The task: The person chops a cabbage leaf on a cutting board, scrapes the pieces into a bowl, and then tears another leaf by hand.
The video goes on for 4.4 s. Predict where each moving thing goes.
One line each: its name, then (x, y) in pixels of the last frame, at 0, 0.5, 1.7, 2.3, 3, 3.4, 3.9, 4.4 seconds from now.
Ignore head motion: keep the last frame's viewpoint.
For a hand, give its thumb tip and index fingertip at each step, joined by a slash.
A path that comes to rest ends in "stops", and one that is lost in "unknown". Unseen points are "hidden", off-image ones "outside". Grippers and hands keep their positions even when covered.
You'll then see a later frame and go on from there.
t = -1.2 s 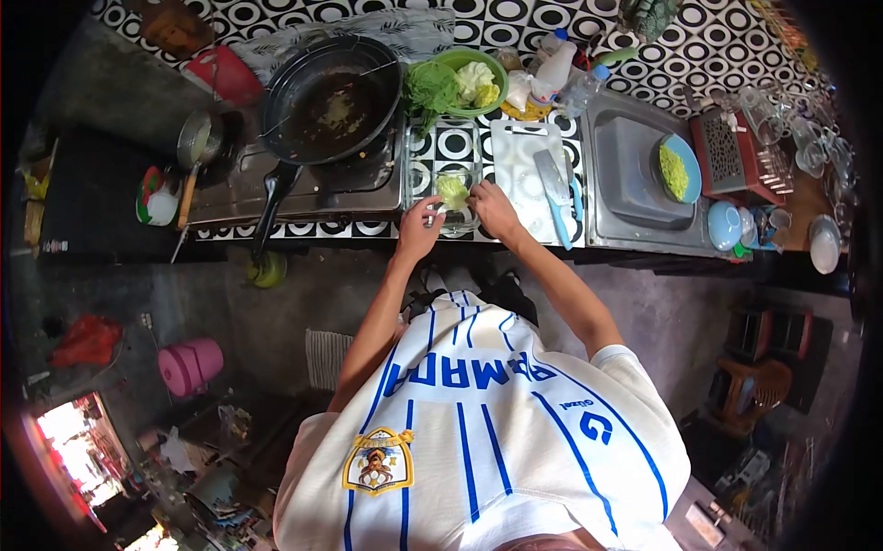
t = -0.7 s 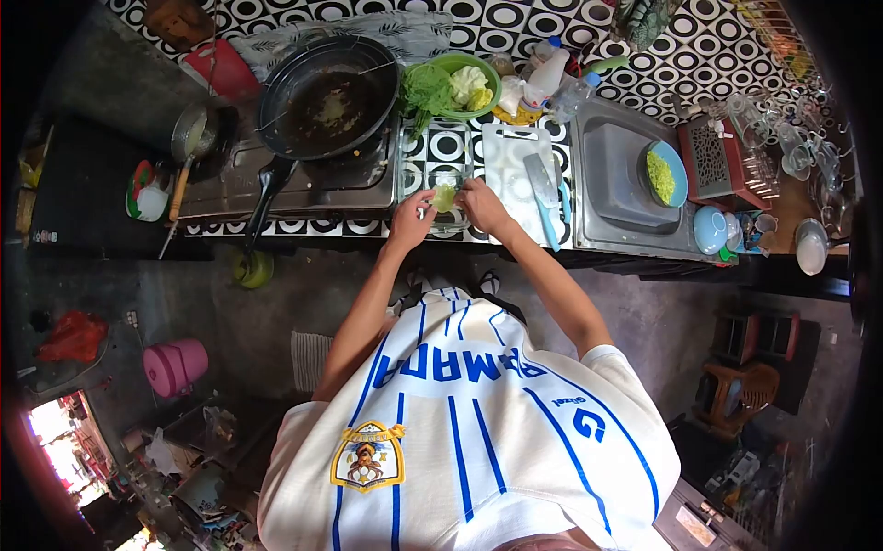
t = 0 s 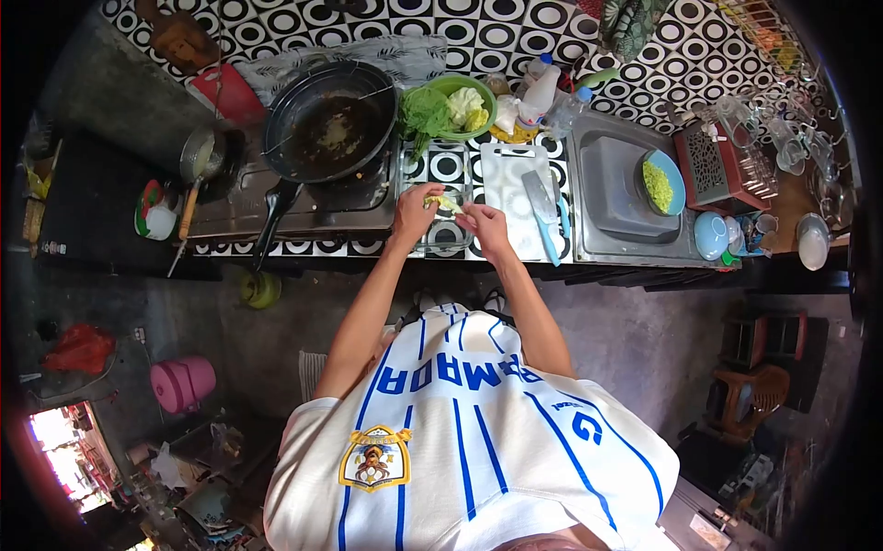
left hand: (436, 202)/(441, 187) (448, 190)/(445, 181) (434, 222)/(430, 205) (419, 234)/(417, 219) (455, 207)/(450, 191) (448, 187)/(443, 186) (454, 194)/(449, 192) (441, 186)/(434, 185)
right hand: (466, 205)/(461, 206) (466, 210)/(470, 199) (455, 216)/(449, 210) (459, 227)/(448, 224) (472, 192)/(466, 189) (472, 213)/(473, 211) (463, 202)/(467, 210) (472, 201)/(474, 203)

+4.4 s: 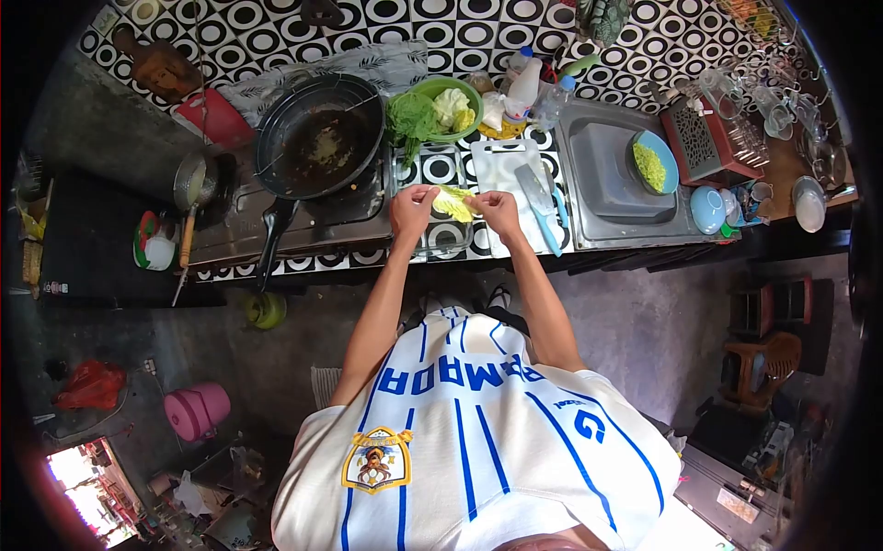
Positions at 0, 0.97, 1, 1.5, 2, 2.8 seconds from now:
right hand: (468, 201)/(470, 202) (447, 201)/(446, 201) (448, 201)/(446, 202) (450, 205)/(449, 205) (461, 207)/(461, 201) (444, 205)/(449, 187)

